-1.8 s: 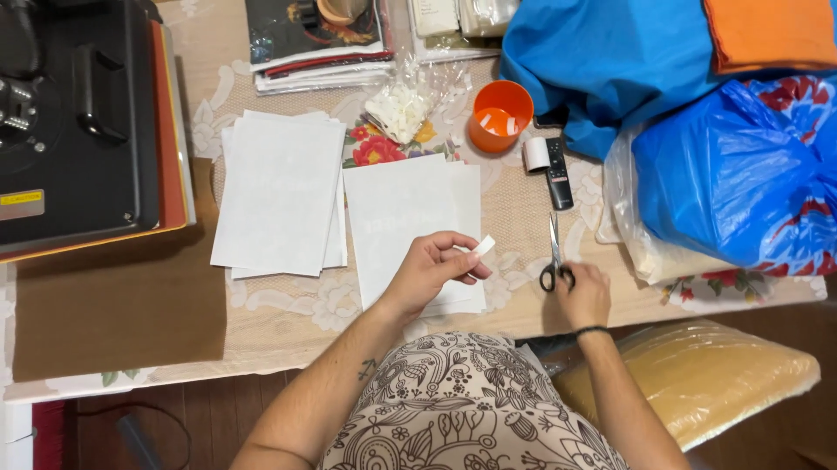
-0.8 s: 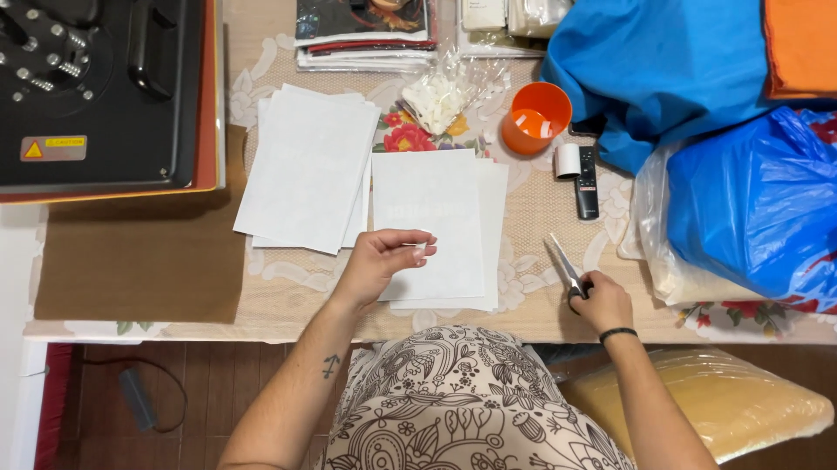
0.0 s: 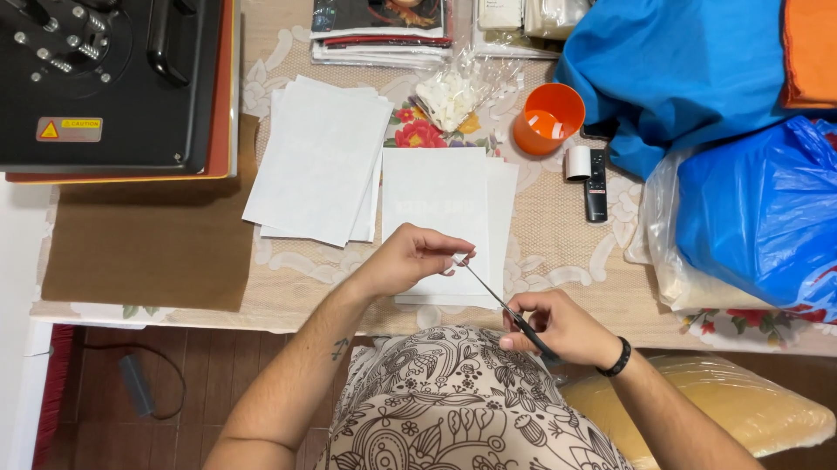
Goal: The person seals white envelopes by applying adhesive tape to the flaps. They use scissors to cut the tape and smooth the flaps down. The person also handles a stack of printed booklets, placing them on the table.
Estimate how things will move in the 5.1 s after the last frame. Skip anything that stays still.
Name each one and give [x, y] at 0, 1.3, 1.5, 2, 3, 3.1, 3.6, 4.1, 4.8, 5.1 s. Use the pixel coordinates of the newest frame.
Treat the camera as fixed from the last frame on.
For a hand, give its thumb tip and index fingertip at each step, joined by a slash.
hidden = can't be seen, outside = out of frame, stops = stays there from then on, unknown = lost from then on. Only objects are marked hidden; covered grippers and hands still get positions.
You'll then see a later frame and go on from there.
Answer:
black-handled scissors: [510, 313] [568, 274] [576, 265] [586, 236] stops
small white piece of adhesive tape: [460, 258] [532, 235] [542, 234] [514, 222] [524, 282] [528, 287] [532, 297] [543, 294] [540, 206] [520, 219]
left hand: [452, 264]/[472, 245] [531, 240]/[542, 225] [551, 235]/[554, 228] [509, 220]/[505, 217] [517, 296]/[529, 291] [519, 300]/[534, 295] [529, 311]/[542, 308] [540, 293]/[544, 301] [517, 179]/[521, 186] [495, 125]/[493, 126]
right hand: [499, 347]/[509, 333] [561, 294]/[571, 276] [570, 283]/[581, 266] [528, 252]/[536, 232] [532, 284]/[539, 261] [534, 289]/[543, 265] [540, 293]/[539, 272] [552, 298]/[544, 283] [543, 205]/[546, 200] [523, 225]/[527, 220]

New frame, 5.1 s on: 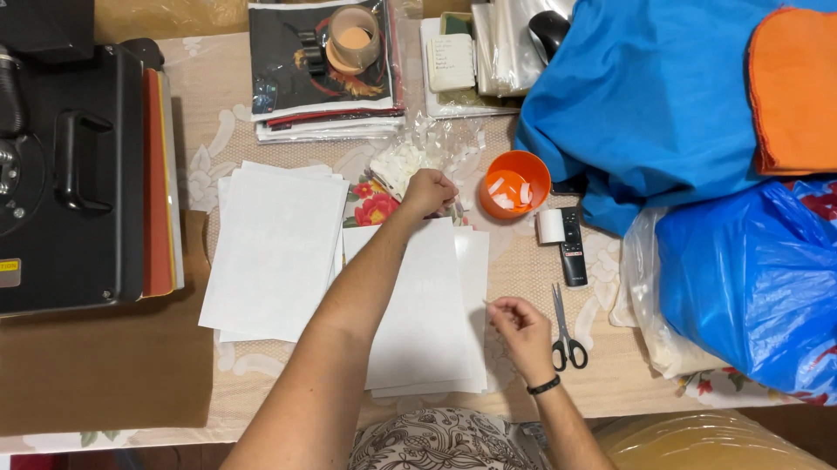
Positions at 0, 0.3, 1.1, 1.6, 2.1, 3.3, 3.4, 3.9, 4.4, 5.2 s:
white sheet with faint lettering: [415, 307] [415, 307] [408, 310] [408, 317] [415, 338] [395, 393] [391, 396] [360, 425] [353, 411] [367, 399]
small white piece of adhesive tape: [488, 304] [473, 291] [468, 290] [474, 293] [482, 297] [500, 263] [497, 265] [454, 326] [443, 311] [456, 298]
left hand: [455, 191]/[454, 192] [396, 206]/[402, 202] [389, 239]/[369, 222] [381, 244]/[370, 232] [389, 262]/[375, 251] [439, 353]/[439, 287] [441, 337]/[452, 296] [405, 327]/[413, 291] [398, 329]/[406, 290] [407, 320]/[418, 284]
right hand: [491, 311]/[495, 303] [461, 319]/[479, 289] [448, 326]/[471, 290] [453, 329]/[477, 294] [459, 331]/[483, 298] [472, 327]/[511, 268] [467, 334]/[506, 268] [461, 329]/[468, 319] [446, 314]/[455, 303] [449, 305]/[466, 285]

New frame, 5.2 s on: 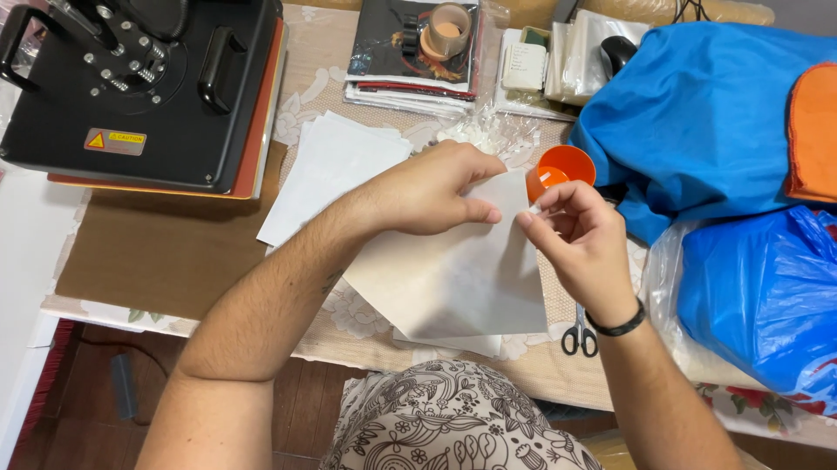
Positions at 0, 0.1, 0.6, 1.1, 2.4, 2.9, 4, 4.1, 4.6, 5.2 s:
white sheet with faint lettering: [451, 264] [448, 267] [471, 241] [435, 253] [445, 262] stops
small white piece of adhesive tape: [540, 297] [540, 297] [540, 297] [540, 297] [518, 288] [505, 306] [520, 318] [520, 319] [518, 320] [512, 319]
left hand: [494, 211]/[506, 190] [492, 207]/[504, 187] [496, 222]/[506, 213] [460, 202]/[465, 185] [487, 274]/[499, 289] [505, 297]/[504, 300] [514, 321]/[521, 324] [512, 322]/[520, 325] [510, 326]/[519, 326] [506, 317]/[510, 325]
right hand: [526, 213]/[541, 202] [520, 211]/[553, 183] [528, 215]/[543, 210] [560, 214]/[560, 178] [513, 289]/[520, 293] [511, 299]/[510, 316] [525, 310]/[532, 296] [524, 310]/[531, 298] [518, 310]/[519, 302] [511, 319]/[507, 311]

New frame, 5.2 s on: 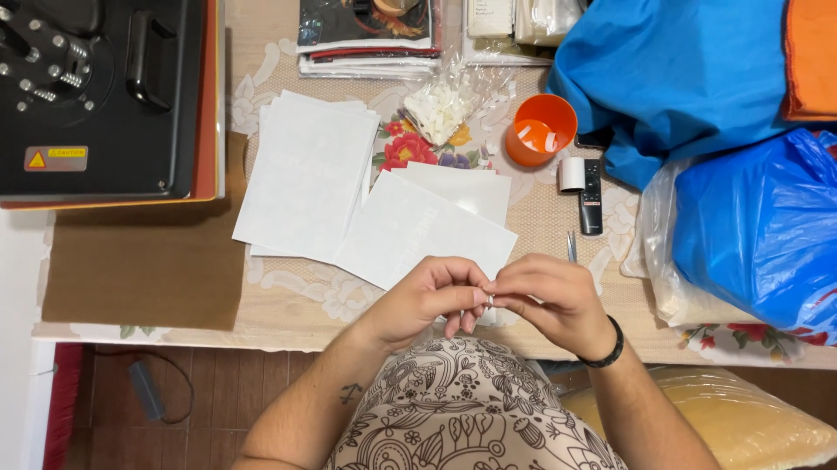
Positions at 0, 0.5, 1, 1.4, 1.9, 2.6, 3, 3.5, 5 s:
white sheet with faint lettering: [422, 238] [422, 238] [422, 238] [429, 240] [432, 246] [432, 236] [432, 229] [433, 220] [441, 206]
small white piece of adhesive tape: [489, 299] [525, 256] [513, 266] [528, 236] [527, 246] hidden hidden [562, 190] [618, 161]
left hand: [485, 295]/[491, 302] [471, 195]/[473, 200] [465, 129]/[464, 136] [359, 204]/[349, 193] [384, 210]/[360, 200] [379, 208]/[376, 194] [391, 201]/[387, 183] [377, 148]/[370, 131] [358, 187]/[299, 154]
right hand: [490, 297]/[484, 290] [529, 261]/[531, 255] [514, 280]/[523, 262] [496, 259]/[530, 241] [495, 263]/[532, 248] [511, 248]/[560, 224] [478, 216]/[500, 166] [542, 234]/[568, 188] [562, 204]/[627, 167]

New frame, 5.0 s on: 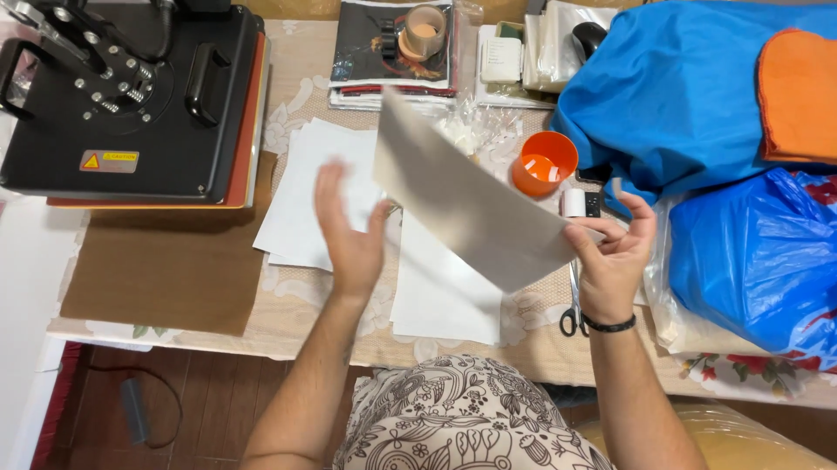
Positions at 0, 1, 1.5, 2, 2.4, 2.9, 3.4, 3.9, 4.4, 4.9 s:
white sheet with faint lettering: [464, 209] [377, 268] [379, 266] [384, 261] [385, 252] [377, 213] [383, 215] [481, 146] [472, 164] [481, 168]
small white piece of adhesive tape: [617, 188] [515, 260] [506, 254] [504, 246] [509, 229] [513, 223] hidden hidden hidden hidden
left hand: [386, 199]/[339, 165] [475, 242]/[478, 237] [472, 238]/[476, 232] [471, 235]/[474, 233] [473, 220]/[465, 221] [457, 208]/[457, 221] [446, 196]/[461, 202] [359, 124]/[370, 127] [372, 96]/[385, 97] [338, 154]/[343, 143]
right hand: [567, 225]/[625, 194] [517, 254]/[517, 257] [503, 255]/[506, 257] [500, 255]/[504, 250] [510, 239]/[535, 197] [513, 225]/[517, 217] [510, 207]/[512, 197] [565, 237]/[556, 197] [542, 239]/[542, 225] [539, 241]/[540, 226]

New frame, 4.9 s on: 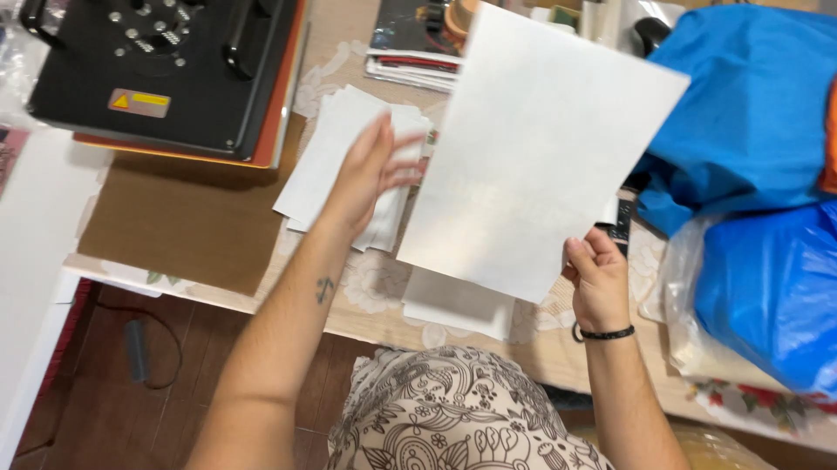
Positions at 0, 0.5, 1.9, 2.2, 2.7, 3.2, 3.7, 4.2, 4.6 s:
white sheet with faint lettering: [526, 159] [387, 179] [728, 323] [722, 269] [709, 228] [685, 219] [632, 209] [501, 176] [525, 177]
stack of white paper sheets: [343, 163] [343, 163] [358, 168] [359, 169] [358, 165] stops
left hand: [385, 124]/[387, 114] [277, 209]/[270, 201] [346, 224]/[347, 232] [349, 223]/[346, 236] [350, 238]/[341, 240] [336, 212]/[340, 220] [381, 228]/[359, 207] [380, 228]/[369, 197] [375, 223]/[399, 198]
right hand: [572, 243]/[575, 227] [428, 217]/[432, 213] [682, 331]/[694, 323] [673, 325]/[681, 299] [665, 311]/[669, 290] [654, 300]/[660, 280] [618, 285]/[616, 272] [541, 233]/[534, 220] [555, 242]/[550, 229]

